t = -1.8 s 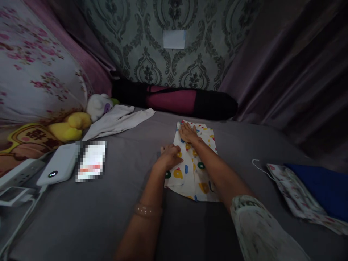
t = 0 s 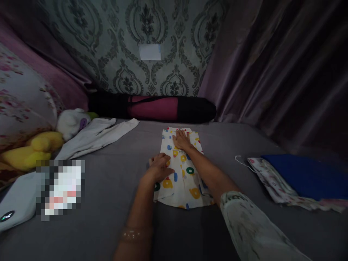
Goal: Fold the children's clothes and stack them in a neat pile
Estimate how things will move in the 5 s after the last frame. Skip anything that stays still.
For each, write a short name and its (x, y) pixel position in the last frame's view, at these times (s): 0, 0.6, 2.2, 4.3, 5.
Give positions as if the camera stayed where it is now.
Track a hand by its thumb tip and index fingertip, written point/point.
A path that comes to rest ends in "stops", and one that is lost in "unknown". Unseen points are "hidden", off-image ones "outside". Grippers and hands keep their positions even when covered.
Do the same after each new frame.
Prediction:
left hand: (172, 170)/(172, 162) (172, 169)/(172, 161) (158, 152)/(157, 140) (173, 154)/(169, 151) (179, 171)/(174, 168)
right hand: (174, 134)/(177, 130) (182, 132)/(186, 128) (163, 148)/(166, 141) (191, 160)/(193, 149) (197, 179)/(194, 167)

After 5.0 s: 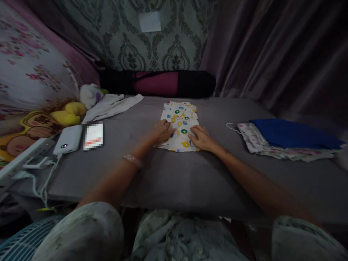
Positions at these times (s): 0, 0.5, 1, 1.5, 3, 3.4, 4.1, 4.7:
white children's garment with colorful letter print: (179, 127) (180, 127) (180, 127) (180, 124) (180, 120) stops
left hand: (175, 131)/(171, 128) (162, 150)/(163, 144) (165, 149)/(170, 145) (161, 138)/(164, 136) (176, 135)/(175, 128) (169, 133)/(168, 126) (173, 135)/(172, 136) (158, 131)/(167, 128)
right hand: (189, 136)/(189, 130) (196, 149)/(191, 147) (194, 154)/(192, 142) (199, 142)/(196, 141) (178, 137)/(176, 128) (187, 135)/(187, 127) (180, 138)/(177, 130) (200, 134)/(190, 129)

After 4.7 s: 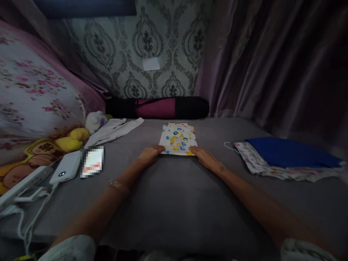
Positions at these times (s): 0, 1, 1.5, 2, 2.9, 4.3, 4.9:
white children's garment with colorful letter print: (178, 140) (180, 151) stops
left hand: (157, 153)/(166, 149) (160, 145)/(161, 145) (161, 139)/(162, 139) (162, 143)/(160, 142) (176, 145)/(175, 140) (173, 145)/(169, 139) (168, 147)/(168, 140)
right hand: (199, 154)/(188, 149) (197, 147)/(197, 147) (195, 139)/(195, 142) (195, 141)/(197, 141) (180, 142)/(181, 137) (184, 144)/(188, 139) (190, 147)/(189, 140)

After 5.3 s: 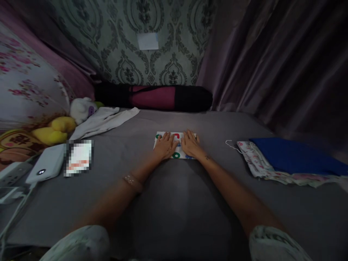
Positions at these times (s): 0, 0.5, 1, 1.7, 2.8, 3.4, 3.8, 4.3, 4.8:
left hand: (177, 142)/(173, 135) (178, 145)/(174, 138) (171, 141)/(168, 135) (155, 140)/(155, 137) (151, 141)/(153, 138) (146, 143)/(149, 135) (147, 142)/(152, 135) (159, 146)/(163, 140) (163, 146)/(164, 140)
right hand: (183, 139)/(184, 132) (181, 141)/(184, 135) (176, 142)/(177, 134) (169, 140)/(172, 133) (161, 140)/(164, 133) (152, 141)/(154, 134) (156, 139)/(158, 132) (163, 140)/(164, 133) (171, 139)/(174, 132)

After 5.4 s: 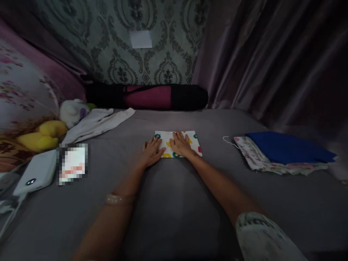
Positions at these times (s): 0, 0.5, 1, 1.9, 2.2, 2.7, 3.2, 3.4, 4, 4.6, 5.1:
left hand: (164, 148)/(163, 140) (164, 148)/(162, 140) (163, 147)/(161, 140) (163, 147)/(161, 140) (163, 147)/(161, 140) (159, 145)/(161, 138) (154, 147)/(159, 138) (155, 147)/(160, 138) (162, 135)/(162, 133) (164, 135)/(163, 131) (163, 129)/(163, 129)

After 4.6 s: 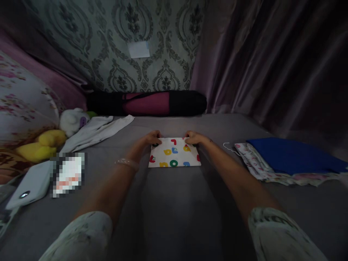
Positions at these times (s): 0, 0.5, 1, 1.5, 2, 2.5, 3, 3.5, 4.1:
white children's garment with colorful letter print: (175, 152) (174, 148) (172, 128) (173, 148) stops
left hand: (161, 143)/(160, 138) (160, 137)/(160, 136) (153, 128)/(159, 125) (151, 155)/(160, 152) (149, 161)/(159, 159) (170, 144)/(170, 138) (170, 145)/(167, 138) (171, 145)/(163, 138) (166, 147)/(163, 140)
right hand: (187, 142)/(184, 139) (190, 136)/(186, 134) (193, 128)/(185, 126) (191, 156)/(184, 155) (193, 159)/(183, 159) (173, 145)/(172, 137) (173, 145)/(176, 138) (177, 144)/(185, 138) (184, 147)/(184, 140)

